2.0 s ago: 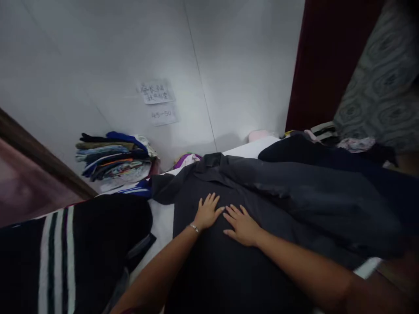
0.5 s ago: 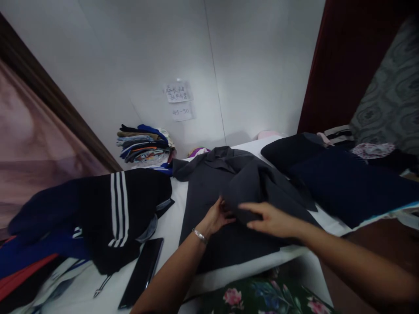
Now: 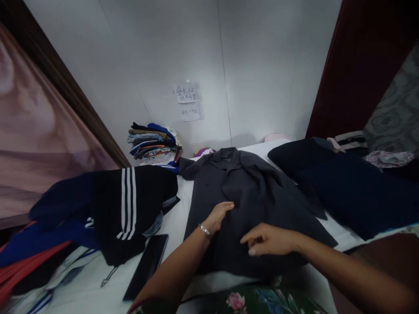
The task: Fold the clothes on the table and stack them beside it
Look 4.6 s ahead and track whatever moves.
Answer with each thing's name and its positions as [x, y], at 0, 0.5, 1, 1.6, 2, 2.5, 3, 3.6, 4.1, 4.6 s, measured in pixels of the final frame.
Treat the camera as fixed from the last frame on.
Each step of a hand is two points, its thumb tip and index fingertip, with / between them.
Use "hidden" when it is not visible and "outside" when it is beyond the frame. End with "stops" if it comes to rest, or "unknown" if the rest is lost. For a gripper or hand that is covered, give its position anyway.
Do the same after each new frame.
dark gray blazer: [240, 205] [235, 205] [229, 199] [235, 200] [236, 199] [240, 201] [244, 205] [245, 204] [250, 197] [249, 195]
left hand: [234, 204]/[234, 204] [227, 212]/[224, 209] [226, 213]/[227, 211] [223, 210]/[223, 207] [219, 217]/[216, 215] [216, 221]/[212, 219] [216, 219]/[215, 220] [261, 175]/[264, 164] [259, 140]/[260, 141] [264, 140]/[265, 142]
right hand: [250, 249]/[239, 240] [231, 168]/[233, 166] [223, 155]/[225, 150] [231, 177]/[231, 168] [250, 191]/[247, 184] [294, 208]/[293, 201] [300, 199]/[298, 196] [284, 200]/[283, 203] [291, 194]/[290, 198] [290, 198]/[290, 198]

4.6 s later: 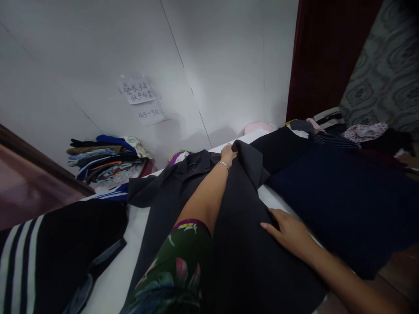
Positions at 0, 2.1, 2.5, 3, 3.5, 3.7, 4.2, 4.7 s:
right hand: [265, 221]/[267, 218] [275, 232]/[276, 237] [273, 232]/[281, 239] [269, 242]/[278, 242] [287, 237]/[280, 235] [297, 248]/[291, 224] [313, 254]/[307, 227] [323, 264]/[315, 237]

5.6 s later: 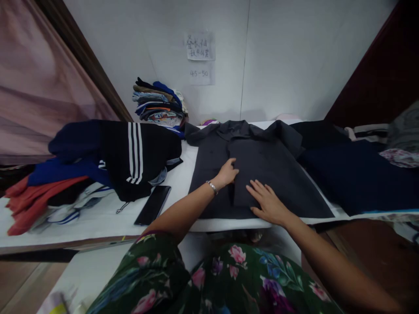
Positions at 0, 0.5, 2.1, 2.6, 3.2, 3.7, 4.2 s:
left hand: [240, 172]/[237, 162] [234, 175]/[227, 167] [241, 135]/[236, 135] [235, 128]/[229, 127] [235, 134]/[232, 133] [238, 161]/[234, 154] [234, 173]/[232, 165]
right hand: [254, 206]/[247, 187] [240, 196]/[237, 180] unknown

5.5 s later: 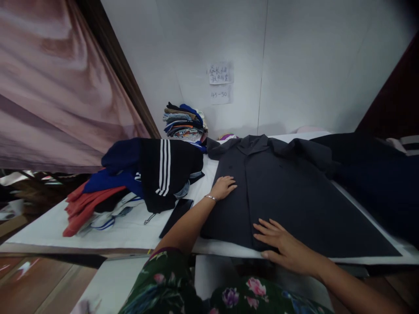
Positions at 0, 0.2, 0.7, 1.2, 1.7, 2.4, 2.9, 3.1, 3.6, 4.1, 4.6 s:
dark gray blazer: [262, 186] [259, 186] [257, 187] [256, 183] [257, 187] [260, 184] [263, 188] [263, 191] [269, 189] [254, 191] [251, 189]
left hand: [234, 184]/[235, 181] [221, 174]/[217, 173] [223, 176]/[219, 172] [256, 196]/[255, 184] [256, 196]/[256, 184] [268, 165]/[277, 175] [294, 138]/[300, 137] [297, 117]/[301, 114] [269, 94]/[272, 89] [237, 108]/[239, 104] [236, 119]/[239, 115]
right hand: [264, 253]/[252, 236] [259, 222]/[251, 205] [250, 213]/[248, 197] [287, 175]/[283, 169] [322, 151]/[323, 148] [307, 148]/[309, 140] [336, 173]/[336, 164] [340, 201]/[343, 191] [324, 202]/[308, 181] [268, 213]/[261, 198] [272, 172]/[271, 163]

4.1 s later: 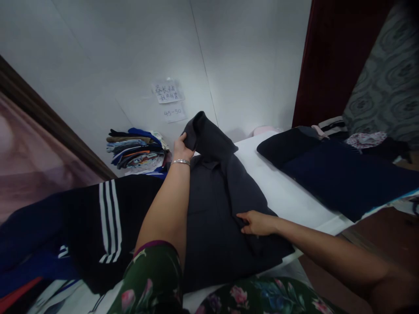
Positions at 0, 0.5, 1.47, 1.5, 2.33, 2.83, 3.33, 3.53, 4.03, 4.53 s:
dark gray blazer: [226, 213] [223, 210] [225, 205] [225, 205] [228, 200] [227, 201] [227, 198] [227, 198] [226, 201] [226, 204]
left hand: [187, 133]/[188, 128] [188, 145]/[189, 140] [238, 220]/[235, 216] [238, 220]/[235, 216] [242, 229]/[236, 238] [258, 213]/[247, 197] [258, 214]/[248, 199] [257, 213]/[247, 199] [256, 212]/[247, 199] [270, 242]/[260, 221]
right hand: [243, 233]/[234, 216] [238, 185]/[236, 175] [238, 156]/[237, 158] [237, 156]/[237, 156] [234, 160]/[234, 154] [234, 162]/[235, 159] [244, 190]/[241, 183] [257, 206]/[250, 194] [282, 224]/[276, 208] [286, 229]/[279, 214]

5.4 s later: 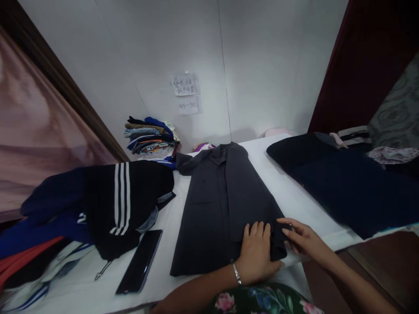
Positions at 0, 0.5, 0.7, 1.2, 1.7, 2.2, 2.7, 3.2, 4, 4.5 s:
left hand: [288, 265]/[270, 225] [270, 244]/[270, 228] [278, 249]/[272, 229] [287, 265]/[270, 247] [240, 204]/[234, 199] [238, 207]/[238, 206] [236, 208]/[238, 207] [236, 208]/[238, 208] [240, 207]/[238, 206] [239, 205]/[238, 204]
right hand: [282, 230]/[274, 221] [282, 226]/[278, 218] [279, 217]/[273, 204] [257, 221]/[253, 206] [241, 181]/[242, 171] [237, 149]/[242, 143] [223, 163]/[226, 159] [233, 158]/[237, 154] [228, 166]/[231, 163] [236, 179]/[237, 171]

